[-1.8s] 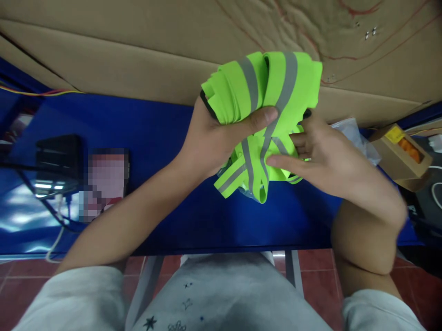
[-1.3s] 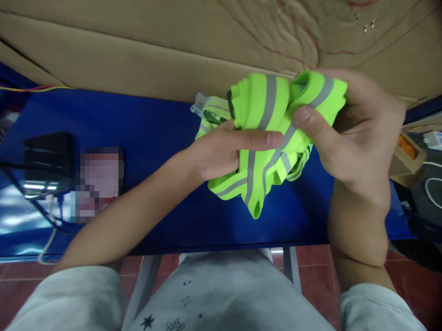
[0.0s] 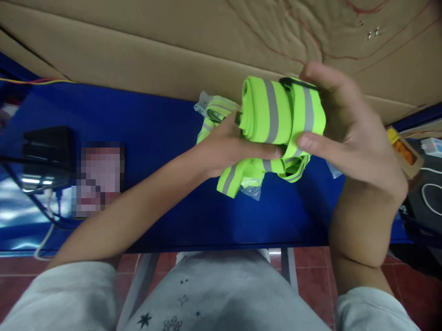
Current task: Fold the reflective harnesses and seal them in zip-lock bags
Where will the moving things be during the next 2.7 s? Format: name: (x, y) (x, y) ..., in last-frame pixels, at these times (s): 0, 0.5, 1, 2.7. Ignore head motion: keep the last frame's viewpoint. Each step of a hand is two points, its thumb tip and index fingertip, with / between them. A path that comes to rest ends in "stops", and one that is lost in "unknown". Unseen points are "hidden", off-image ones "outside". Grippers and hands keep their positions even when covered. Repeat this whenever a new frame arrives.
neon green reflective harness: (276, 124) (277, 121) (289, 114) (284, 128)
left hand: (288, 154)/(285, 128) (279, 152)/(279, 135) (296, 163)/(296, 150) (285, 166)/(292, 95)
right hand: (294, 146)/(300, 74) (274, 143)/(290, 102) unknown

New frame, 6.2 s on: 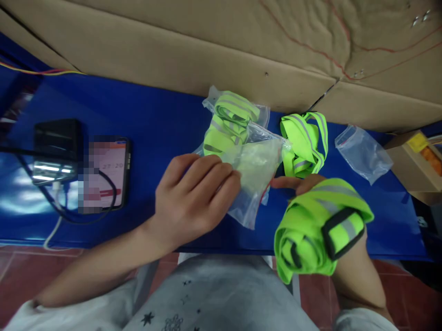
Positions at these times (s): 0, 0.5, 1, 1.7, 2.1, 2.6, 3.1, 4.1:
neon green reflective harness: hidden (278, 208) (282, 202) (286, 195) (274, 213) (300, 190) (276, 178) (282, 188)
clear zip-lock bag: (252, 179) (230, 178) (256, 185) (232, 182) (227, 200) (222, 194) (220, 180) (229, 187)
left hand: (233, 186)/(238, 183) (244, 193)/(263, 178) (222, 180)/(249, 153) (215, 188)/(217, 138) (225, 211)/(236, 157) (258, 222)/(261, 169) (259, 206)/(265, 160) (261, 202)/(305, 174)

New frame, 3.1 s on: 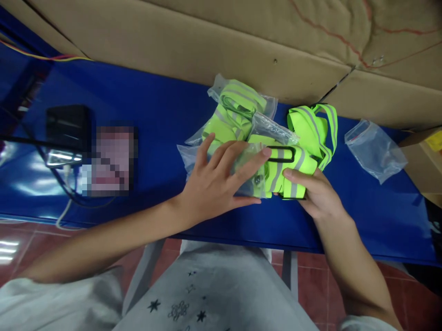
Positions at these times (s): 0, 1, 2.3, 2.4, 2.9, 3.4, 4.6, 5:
neon green reflective harness: (280, 170) (286, 181) (270, 181) (246, 175) (225, 179) (206, 205) (232, 199) (231, 195)
clear zip-lock bag: (222, 167) (228, 174) (231, 178) (230, 176) (231, 181) (210, 203) (234, 189) (234, 185)
left hand: (261, 198)/(269, 149) (263, 194)/(311, 166) (270, 188)/(309, 154) (272, 186)/(323, 164) (283, 188)/(321, 153) (247, 206)/(247, 183) (244, 162)/(248, 163) (227, 147)/(242, 161)
right hand: (280, 171)/(277, 154) (277, 180)/(286, 161) (276, 188)/(277, 172) (272, 185)/(281, 171) (281, 185)/(271, 198) (257, 197)/(247, 196) (275, 183)/(277, 179) (273, 180)/(273, 185)

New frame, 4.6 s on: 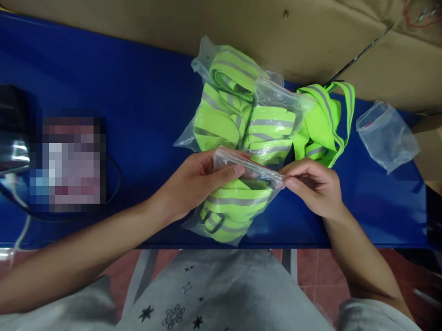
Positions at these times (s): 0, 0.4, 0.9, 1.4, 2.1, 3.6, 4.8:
neon green reflective harness: (233, 208) (232, 203) (230, 202) (233, 211) (230, 211) (232, 225) (237, 235)
clear zip-lock bag: (235, 195) (235, 191) (233, 191) (235, 200) (233, 200) (234, 214) (244, 226)
left hand: (246, 164)/(251, 162) (224, 145)/(243, 160) (220, 141)/(240, 156) (249, 170)/(254, 169) (240, 159)/(251, 178) (248, 178)/(253, 188) (261, 222)/(264, 180)
right hand: (282, 185)/(286, 181) (281, 183)/(280, 188) (276, 188)/(280, 190) (274, 192)/(275, 188) (273, 193)/(283, 198) (266, 202)/(272, 204) (259, 207)/(265, 208)

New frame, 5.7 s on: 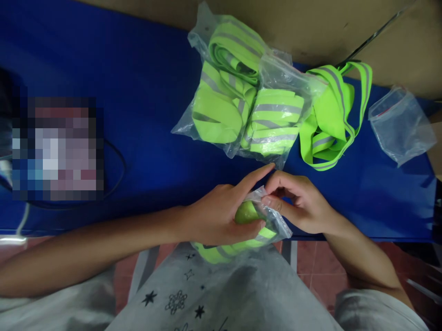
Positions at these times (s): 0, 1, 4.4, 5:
neon green reflective harness: (238, 232) (237, 228) (246, 38) (246, 38)
clear zip-lock bag: (245, 223) (243, 222) (245, 11) (245, 11)
neon green reflective harness: (334, 114) (334, 114) (376, 253) (313, 189)
left hand: (264, 222)/(271, 166) (268, 215)/(271, 189) (263, 235)/(275, 218) (258, 214)/(257, 191)
right hand: (263, 203)/(267, 201) (266, 192)/(265, 185) unknown

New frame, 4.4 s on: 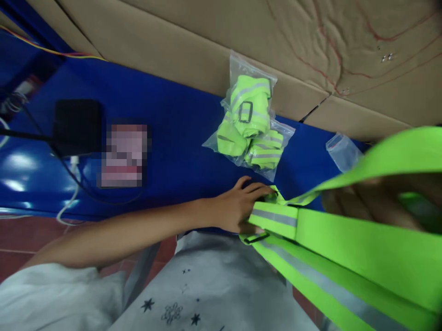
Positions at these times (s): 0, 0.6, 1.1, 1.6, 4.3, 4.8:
neon green reflective harness: (338, 230) (294, 193) (295, 182) (296, 180) (262, 172) (261, 173)
left hand: (260, 225)/(268, 213) (256, 208)/(254, 191) (244, 203)/(255, 191) (256, 204)/(260, 201) (68, 45)/(83, 33) (159, 83)/(158, 73)

